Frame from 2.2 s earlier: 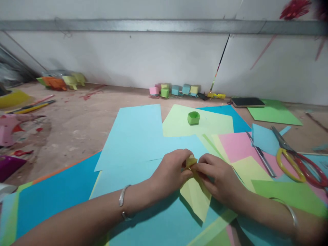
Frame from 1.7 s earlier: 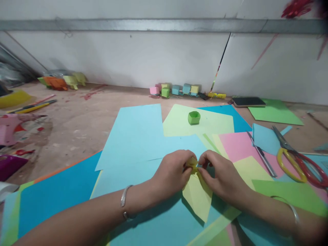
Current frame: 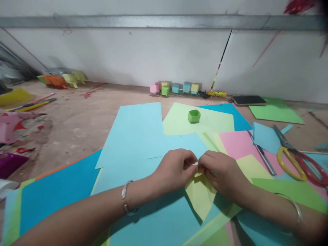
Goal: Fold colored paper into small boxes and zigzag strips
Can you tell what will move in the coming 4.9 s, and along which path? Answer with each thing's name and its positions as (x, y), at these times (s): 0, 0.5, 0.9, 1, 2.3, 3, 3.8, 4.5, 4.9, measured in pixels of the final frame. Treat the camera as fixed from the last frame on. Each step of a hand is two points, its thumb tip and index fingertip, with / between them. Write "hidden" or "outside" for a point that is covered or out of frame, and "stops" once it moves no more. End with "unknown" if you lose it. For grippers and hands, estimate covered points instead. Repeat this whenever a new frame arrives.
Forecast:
yellow folded paper: (200, 191) (200, 192) (201, 190) (203, 193) (196, 174) (198, 149) (199, 143) (196, 143) (198, 147)
left hand: (193, 167)/(195, 168) (190, 167)/(193, 171) (192, 166)/(191, 177) (196, 166)/(195, 170) (197, 146)/(217, 179) (204, 157)/(202, 165) (202, 155)/(202, 162) (206, 159)/(202, 154) (206, 164)/(203, 154)
right hand: (209, 165)/(206, 173) (205, 166)/(208, 176) (208, 164)/(207, 178) (207, 162)/(206, 174) (208, 165)/(197, 161) (202, 147)/(200, 163) (204, 157)/(199, 160) (206, 147)/(208, 143) (208, 151)/(206, 153)

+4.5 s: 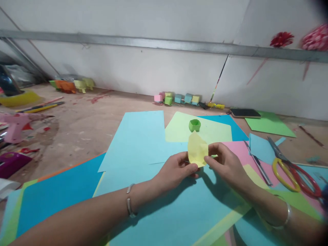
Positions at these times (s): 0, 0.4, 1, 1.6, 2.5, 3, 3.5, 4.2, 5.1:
yellow folded paper: (197, 150) (199, 154) (200, 162) (201, 161) (203, 166) (198, 173) (203, 163) (202, 166) (203, 170)
left hand: (207, 165)/(203, 161) (206, 171)/(203, 161) (203, 180)/(202, 168) (201, 180)/(202, 171) (201, 180)/(205, 170) (186, 169)/(191, 167) (197, 170)/(197, 165) (195, 162)/(197, 162) (199, 166)/(198, 169)
right hand: (206, 154)/(208, 151) (208, 159)/(206, 160) (208, 163)/(204, 163) (207, 161)/(205, 162) (206, 160)/(204, 157) (201, 170)/(199, 175) (205, 159)/(204, 161) (205, 161)/(204, 168) (200, 166)/(202, 171)

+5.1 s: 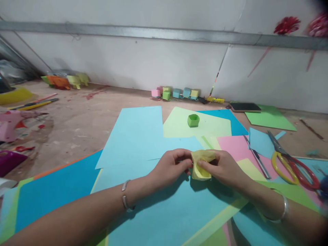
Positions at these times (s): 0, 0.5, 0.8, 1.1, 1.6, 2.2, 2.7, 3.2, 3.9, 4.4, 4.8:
yellow folded paper: (201, 165) (199, 172) (199, 176) (199, 168) (199, 164) (199, 167) (201, 168) (200, 171) (201, 167) (200, 165) (198, 156)
left hand: (197, 161)/(196, 164) (190, 167)/(190, 168) (188, 168)/(192, 173) (189, 162)/(189, 163) (190, 165)/(193, 164) (192, 170)/(196, 166) (201, 167)/(196, 163) (201, 171)/(196, 167) (197, 166)/(195, 168) (199, 163)/(191, 164) (195, 158)/(187, 159)
right hand: (199, 161)/(200, 166) (201, 169)/(197, 172) (204, 170)/(197, 172) (201, 163)/(205, 171) (201, 160)/(202, 167) (199, 164)/(202, 170) (203, 161)/(196, 162) (201, 166)/(198, 162) (202, 161)/(201, 153) (202, 160)/(199, 162) (207, 158)/(207, 160)

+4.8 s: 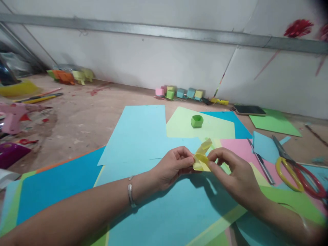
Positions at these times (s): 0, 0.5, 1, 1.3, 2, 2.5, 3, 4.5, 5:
yellow folded paper: (202, 157) (204, 157) (205, 162) (206, 163) (200, 168) (197, 164) (199, 166) (201, 170) (204, 166)
left hand: (200, 159)/(191, 160) (199, 156)/(192, 159) (203, 160)/(197, 162) (207, 166)/(200, 162) (195, 165)/(201, 166) (198, 165)/(199, 158) (193, 163)/(192, 168) (193, 147)/(193, 157) (202, 157)/(199, 162)
right hand: (211, 160)/(211, 162) (213, 160)/(207, 161) (210, 162)/(204, 164) (209, 159)/(215, 163) (210, 166)/(204, 163) (207, 161)/(203, 167) (199, 167)/(203, 174) (208, 162)/(203, 165) (207, 159)/(208, 163)

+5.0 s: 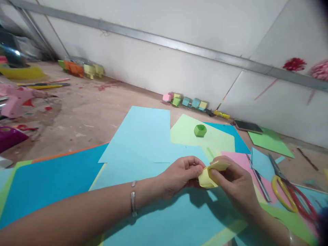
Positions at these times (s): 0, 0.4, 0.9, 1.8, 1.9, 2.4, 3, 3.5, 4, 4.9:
yellow folded paper: (210, 176) (208, 181) (206, 175) (206, 176) (206, 177) (208, 167) (210, 169) (209, 178) (210, 175) (209, 170)
left hand: (211, 167)/(204, 171) (214, 170)/(211, 174) (208, 162)/(209, 171) (210, 165)/(205, 175) (209, 163)/(207, 175) (210, 177)/(206, 159) (212, 182)/(211, 160) (214, 189)/(217, 174) (214, 190)/(216, 175) (212, 181)/(207, 167)
right hand: (212, 169)/(213, 173) (212, 172)/(212, 175) (211, 172)/(214, 165) (210, 173)/(213, 162) (211, 172)/(212, 164) (219, 168)/(219, 164) (217, 169)/(211, 172) (214, 170)/(209, 177) (211, 172)/(208, 177) (217, 170)/(214, 164)

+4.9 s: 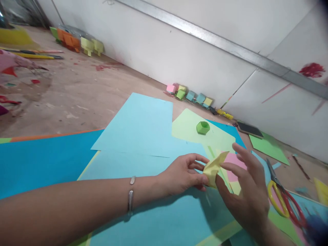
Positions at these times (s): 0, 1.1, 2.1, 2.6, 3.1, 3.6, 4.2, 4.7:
yellow folded paper: (213, 170) (212, 167) (214, 167) (217, 168) (217, 165) (219, 164) (212, 168) (210, 164)
left hand: (218, 183)/(210, 166) (207, 179)/(211, 162) (202, 172)/(203, 160) (205, 168)/(205, 163) (206, 167)/(204, 163) (206, 173)/(206, 172) (204, 171)/(203, 173) (204, 171)/(204, 174)
right hand: (221, 171)/(221, 165) (209, 173)/(205, 156) (210, 175)/(205, 167) (208, 176)/(205, 168) (208, 177)/(203, 166) (209, 174)/(205, 173) (210, 177)/(202, 173) (210, 175)/(209, 175)

